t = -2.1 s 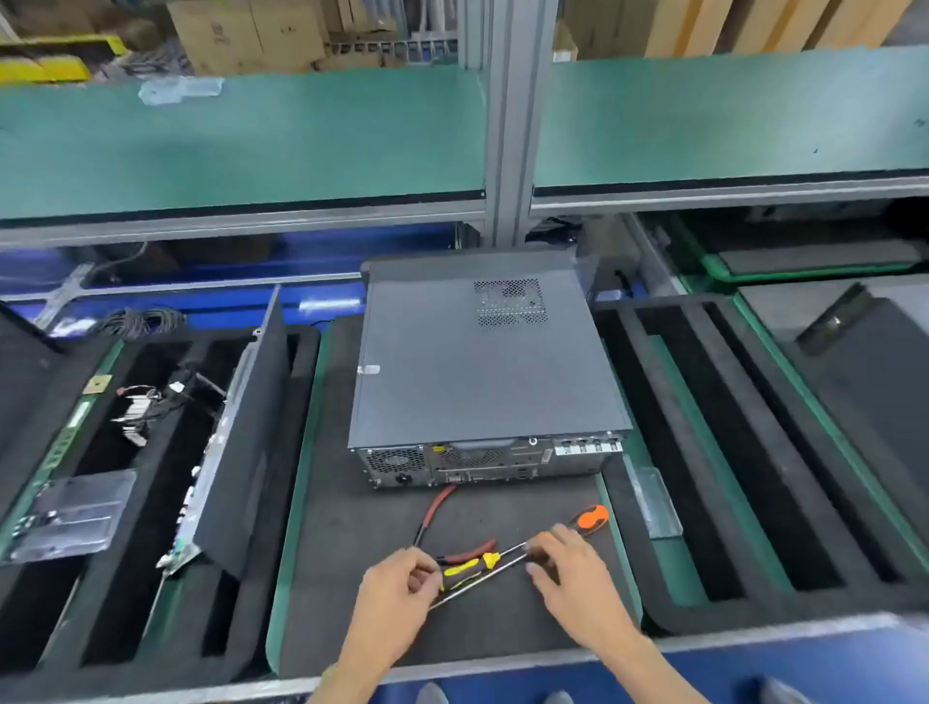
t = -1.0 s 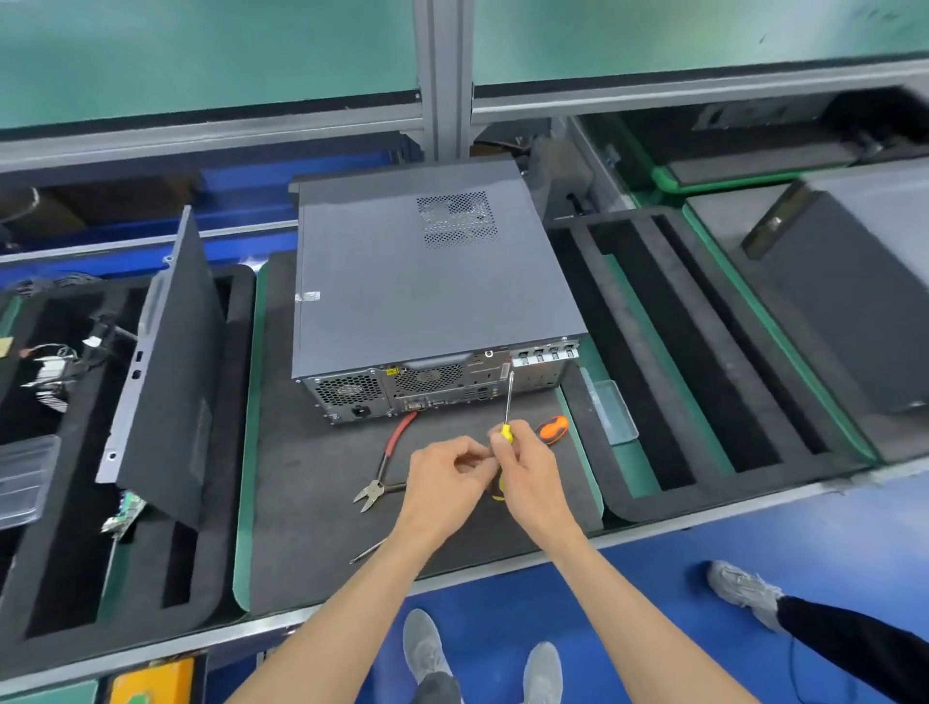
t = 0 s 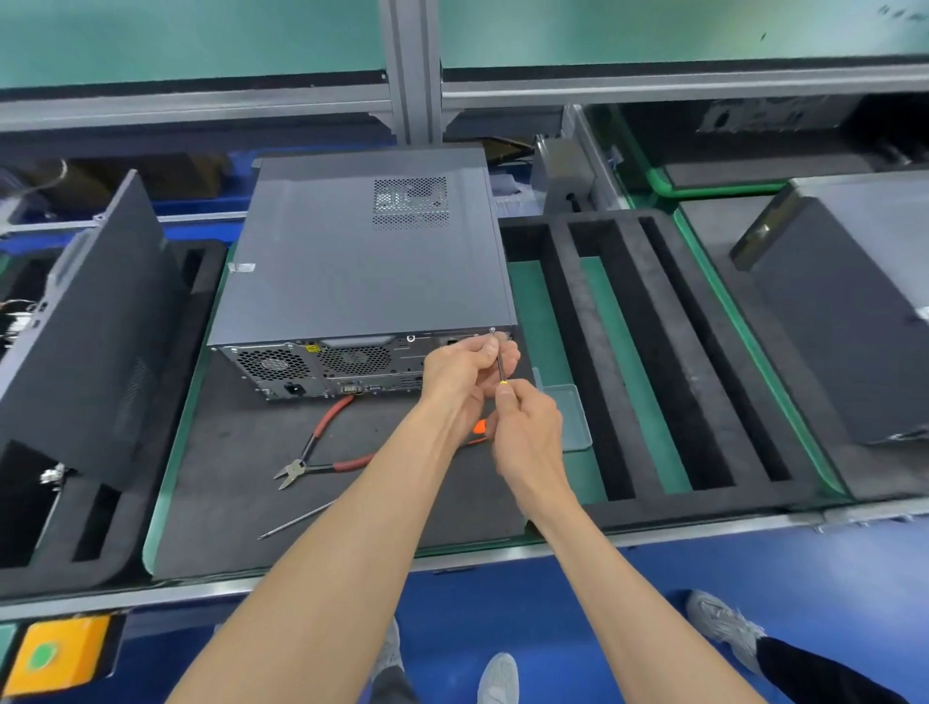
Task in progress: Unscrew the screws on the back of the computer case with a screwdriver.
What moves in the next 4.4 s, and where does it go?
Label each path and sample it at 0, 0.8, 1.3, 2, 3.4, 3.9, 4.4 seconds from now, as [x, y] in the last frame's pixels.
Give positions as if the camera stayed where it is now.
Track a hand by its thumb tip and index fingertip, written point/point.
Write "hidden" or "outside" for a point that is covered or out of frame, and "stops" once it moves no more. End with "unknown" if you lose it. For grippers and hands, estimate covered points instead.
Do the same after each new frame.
right hand: [509, 389]/[491, 411] [501, 383]/[487, 412] [501, 378]/[500, 411] [513, 374]/[493, 391] [506, 377]/[493, 402] [495, 376]/[491, 396] [489, 376]/[496, 393]

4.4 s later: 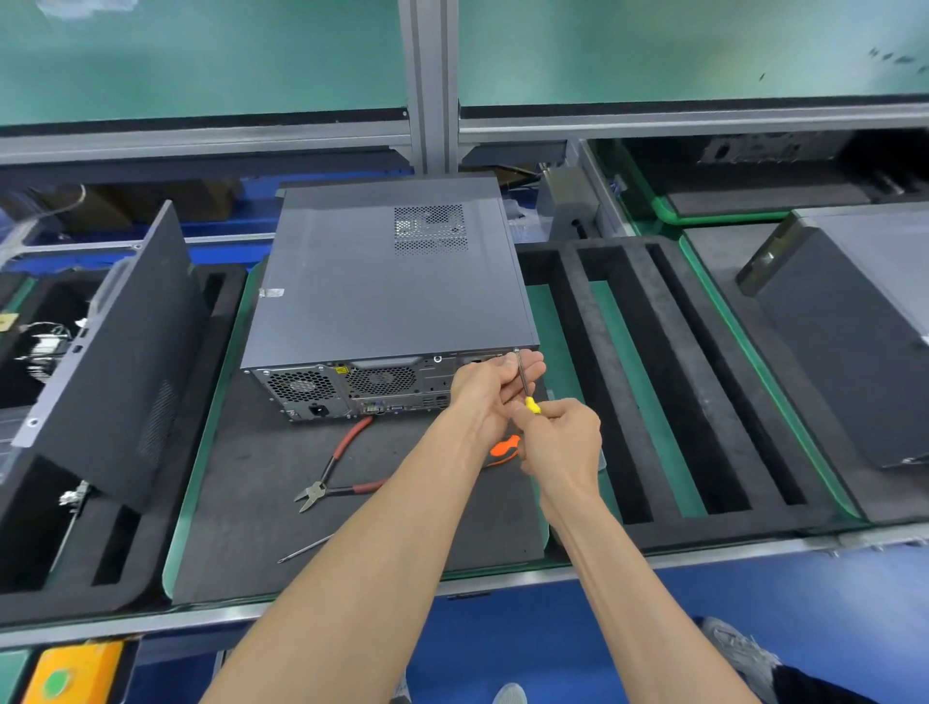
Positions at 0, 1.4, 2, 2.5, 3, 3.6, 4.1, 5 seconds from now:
yellow and black screwdriver: [531, 405] [527, 409] [525, 387] [530, 407] [535, 404] [477, 413] [351, 422] [322, 431]
left hand: [512, 366]/[532, 358] [516, 355]/[530, 357] [517, 356]/[531, 356] [516, 356]/[531, 357] [516, 354]/[529, 357] [406, 391]/[413, 399] [338, 389]/[349, 384] [327, 377]/[332, 380]
right hand: [513, 400]/[520, 416] [534, 398]/[517, 422] [530, 390]/[526, 409] [536, 396]/[518, 426] [521, 398]/[528, 414] [486, 423]/[466, 430] [360, 430]/[342, 445] [319, 434]/[294, 447]

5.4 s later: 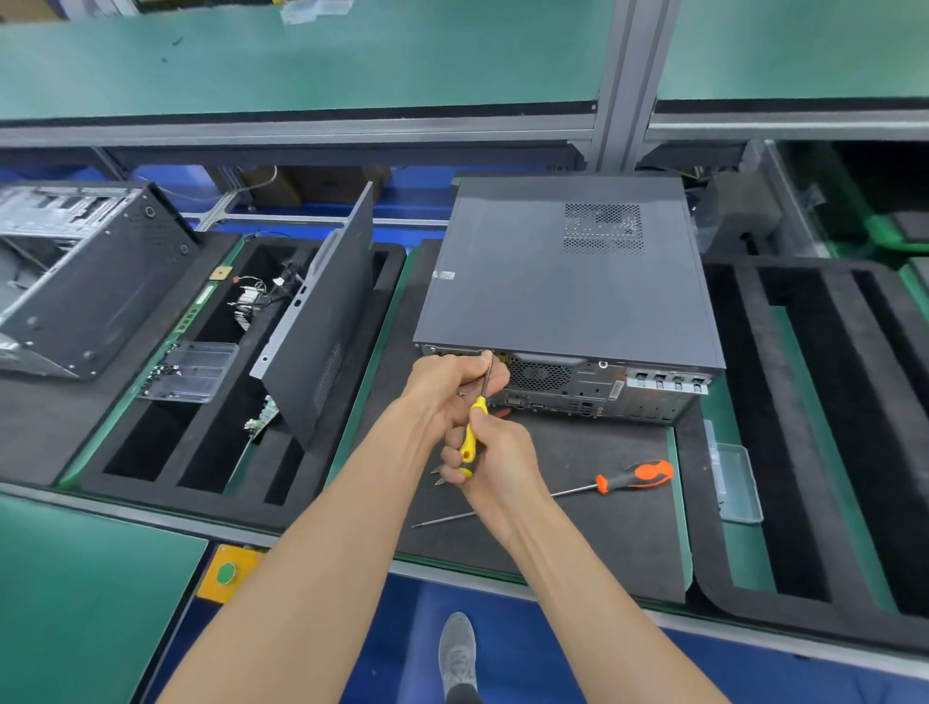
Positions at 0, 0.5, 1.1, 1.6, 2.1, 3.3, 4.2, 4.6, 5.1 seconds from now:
right hand: [470, 414]/[454, 421] [465, 433]/[457, 440] [455, 435]/[455, 450] [461, 442]/[452, 447] [454, 443]/[463, 453] [461, 443]/[456, 448] [451, 434]/[467, 443] [456, 436]/[455, 448] [466, 434]/[458, 442]

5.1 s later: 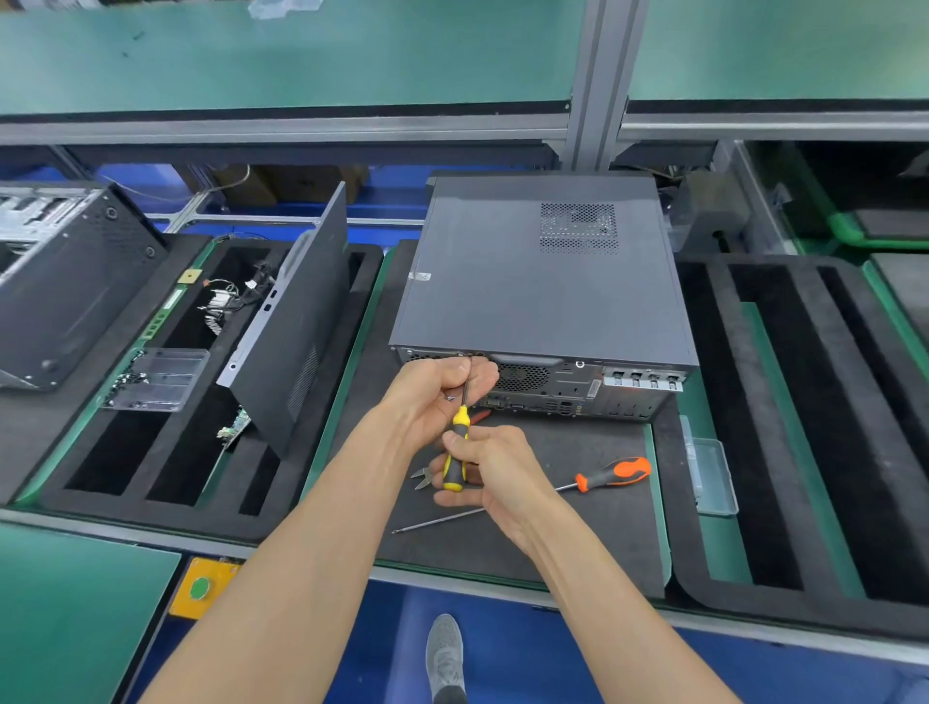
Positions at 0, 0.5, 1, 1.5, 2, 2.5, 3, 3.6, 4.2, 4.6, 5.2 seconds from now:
yellow and black screwdriver: [460, 420] [456, 415] [457, 416] [459, 416] [458, 415] [471, 420] [471, 440] [565, 400] [581, 370] [588, 364] [691, 360]
left hand: [470, 373]/[485, 367] [463, 369]/[481, 372] [468, 369]/[479, 365] [465, 378]/[478, 365] [465, 376]/[476, 363] [482, 359]/[478, 362] [419, 384]/[425, 383] [478, 380]/[492, 372] [520, 344]/[505, 371] [505, 331]/[509, 367] [514, 319]/[499, 330]
right hand: [444, 438]/[435, 446] [431, 431]/[437, 443] [429, 431]/[440, 442] [445, 436]/[433, 443] [438, 443]/[431, 448] [434, 441]/[452, 452] [467, 462]/[453, 465] [528, 407]/[542, 413] [532, 339]/[535, 368] [539, 345]/[546, 371] [659, 333]/[637, 352]

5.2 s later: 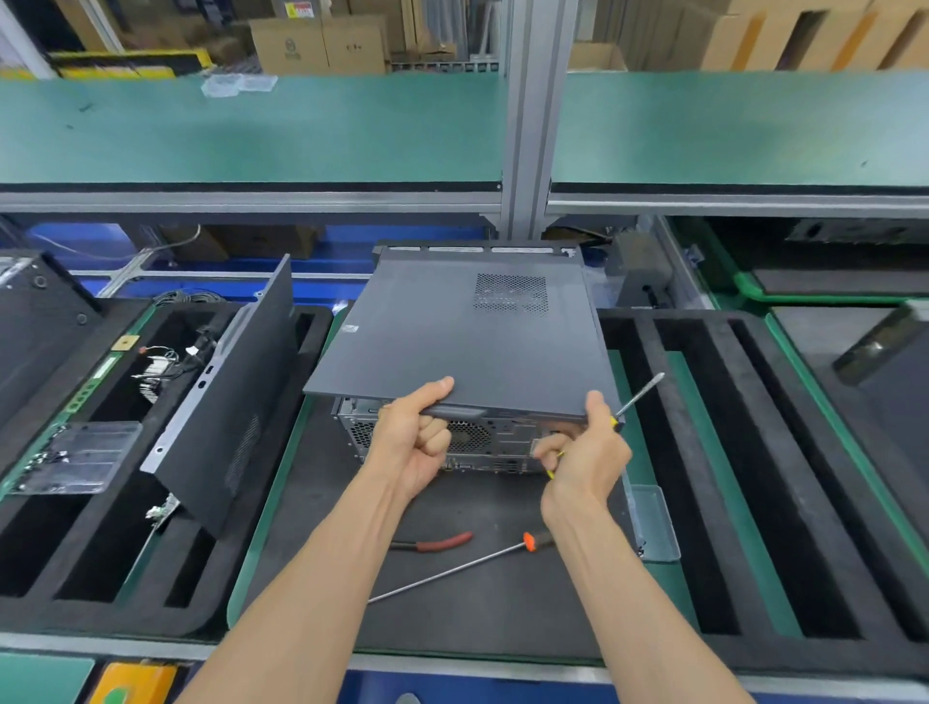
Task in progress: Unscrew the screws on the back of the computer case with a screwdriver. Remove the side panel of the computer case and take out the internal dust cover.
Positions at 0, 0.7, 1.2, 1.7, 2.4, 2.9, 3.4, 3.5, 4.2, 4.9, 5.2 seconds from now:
yellow and black screwdriver: [614, 420] [687, 422] [742, 497] [791, 501] [882, 528] [851, 514] [707, 487] [705, 487] [705, 470] [576, 354] [547, 357]
gray vented side panel: [472, 331] [542, 338] [677, 358] [727, 379] [829, 418] [824, 424] [816, 423] stops
translucent bubble wrap dust cover: hidden hidden [485, 369] [485, 369] [485, 369] [485, 369] [485, 369] [485, 369] [485, 369] [507, 371] [488, 376]
left hand: [452, 386]/[435, 400] [469, 330]/[442, 351] [692, 336]/[651, 314] [766, 341]/[778, 325] [641, 350]/[652, 371] [682, 379]/[695, 404] [667, 447]/[687, 470] [670, 445]/[688, 470] [683, 422]/[671, 438] [486, 340]/[494, 332] [446, 363]/[445, 354]
right hand: [584, 395]/[566, 414] [628, 397]/[625, 373] [741, 445]/[730, 444] [749, 496]/[765, 479] [832, 504]/[845, 503] [822, 504]/[818, 491] [688, 491]/[677, 490] [687, 491]/[675, 488] [695, 480]/[680, 470] [572, 354]/[552, 357] [552, 363]/[545, 373]

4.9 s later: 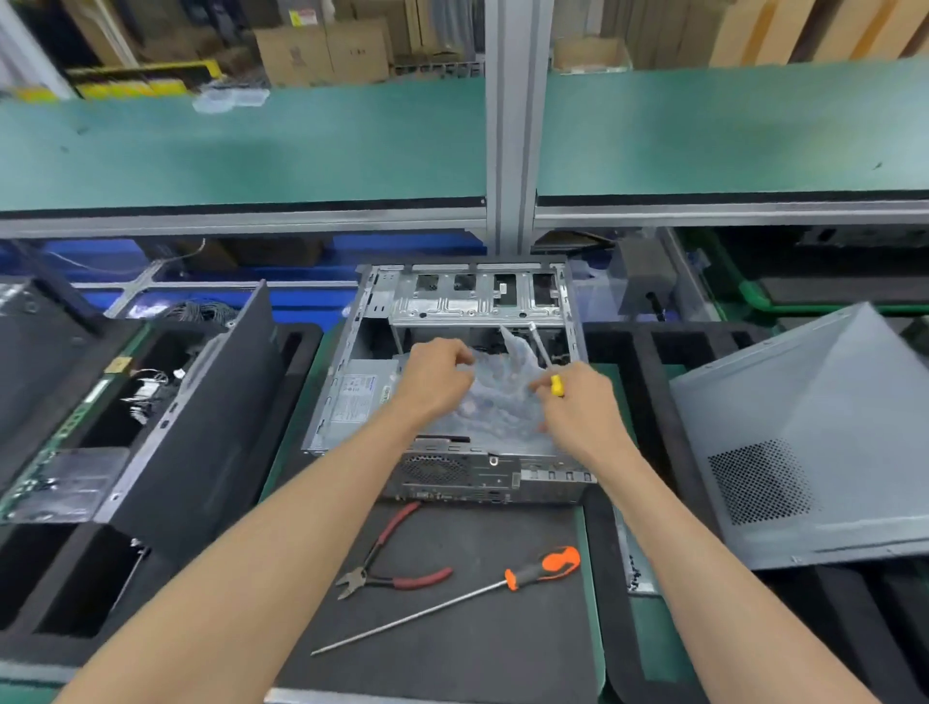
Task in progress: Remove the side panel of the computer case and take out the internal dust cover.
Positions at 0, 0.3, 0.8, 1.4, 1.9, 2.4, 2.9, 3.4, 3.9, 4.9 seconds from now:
yellow and black screwdriver: [556, 385] [529, 385] [554, 347] [657, 334] [570, 373] [567, 364] [564, 355] [549, 347] [421, 365] [69, 414]
translucent bubble wrap dust cover: [493, 395] [475, 398] [487, 395] [485, 286] [473, 349] [464, 330] [473, 365] [461, 367] [386, 350] outside
left hand: [463, 369]/[473, 359] [426, 390]/[425, 380] [410, 374]/[409, 369] [353, 228]/[362, 209] [446, 335]/[424, 300] [429, 317]/[437, 290] [402, 333]/[410, 327] [394, 324]/[404, 315] [319, 305]/[313, 293] outside
right hand: [552, 385]/[531, 388] [534, 391]/[527, 401] [543, 336]/[525, 338] [624, 315]/[637, 285] [559, 368]/[554, 379] [493, 305]/[480, 313] [517, 347]/[517, 349] [511, 342]/[502, 350] [408, 303]/[393, 312] [54, 439]/[22, 438]

